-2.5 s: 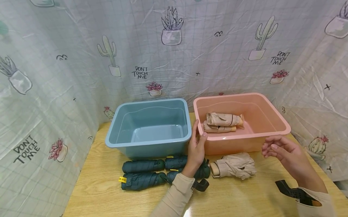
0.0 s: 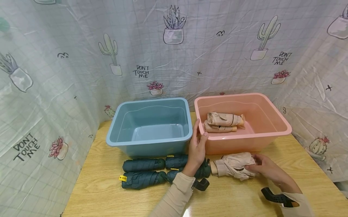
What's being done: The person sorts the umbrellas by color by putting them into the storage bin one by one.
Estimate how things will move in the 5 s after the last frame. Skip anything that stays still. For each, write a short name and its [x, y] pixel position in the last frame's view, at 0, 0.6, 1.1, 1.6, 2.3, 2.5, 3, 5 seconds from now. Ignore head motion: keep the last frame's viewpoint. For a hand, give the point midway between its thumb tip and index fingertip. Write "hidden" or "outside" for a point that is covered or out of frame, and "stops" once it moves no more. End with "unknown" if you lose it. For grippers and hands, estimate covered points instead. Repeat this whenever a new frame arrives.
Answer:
loosely folded beige umbrella: [234, 166] [235, 164] [240, 164] [245, 163] [251, 159] [252, 158] [250, 152] hidden
right hand: [244, 161] [247, 158] [252, 158] [258, 156] [268, 151] [269, 150] [269, 143] unknown

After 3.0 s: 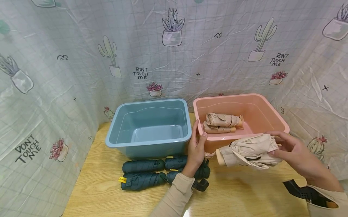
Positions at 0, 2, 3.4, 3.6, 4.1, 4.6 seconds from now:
loosely folded beige umbrella: [248, 151] hidden [228, 106] [228, 106] [227, 108] [228, 111]

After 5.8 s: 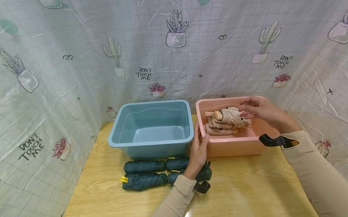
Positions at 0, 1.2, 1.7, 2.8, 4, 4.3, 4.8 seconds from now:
left hand: [201, 127] [174, 143] [117, 124] [111, 129] stops
right hand: [240, 105] [230, 149] [213, 163] [204, 168] [201, 169] stops

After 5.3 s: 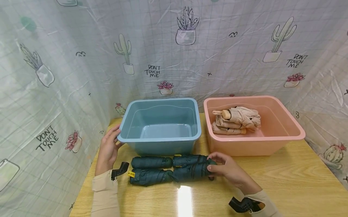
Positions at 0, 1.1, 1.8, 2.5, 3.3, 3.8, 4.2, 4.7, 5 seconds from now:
dark green folded umbrella: [195, 172] [194, 159] [190, 140] [183, 122] [178, 108] [174, 107] [171, 108] [167, 110] [163, 113]
right hand: [207, 165] [208, 153] [207, 133] [198, 114] [189, 99] [183, 98] [178, 100] [171, 102] [167, 104]

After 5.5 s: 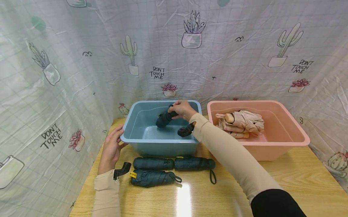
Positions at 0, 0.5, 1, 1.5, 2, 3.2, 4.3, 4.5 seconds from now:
dark green folded umbrella: [166, 118] [168, 119] [170, 121] [172, 122] [174, 125] stops
right hand: [169, 110] [169, 111] [173, 112] [177, 114] [178, 112] [195, 123] [207, 165] [205, 167]

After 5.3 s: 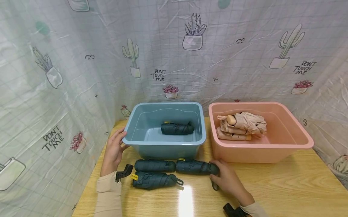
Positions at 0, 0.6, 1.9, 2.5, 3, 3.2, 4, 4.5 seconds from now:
dark green folded umbrella: [197, 167] [197, 167] [197, 167] [198, 165] [199, 164] [198, 163] [192, 158] [188, 148]
right hand: [209, 169] [209, 169] [207, 168] [209, 166] [210, 165] [210, 164] [207, 157] [204, 146]

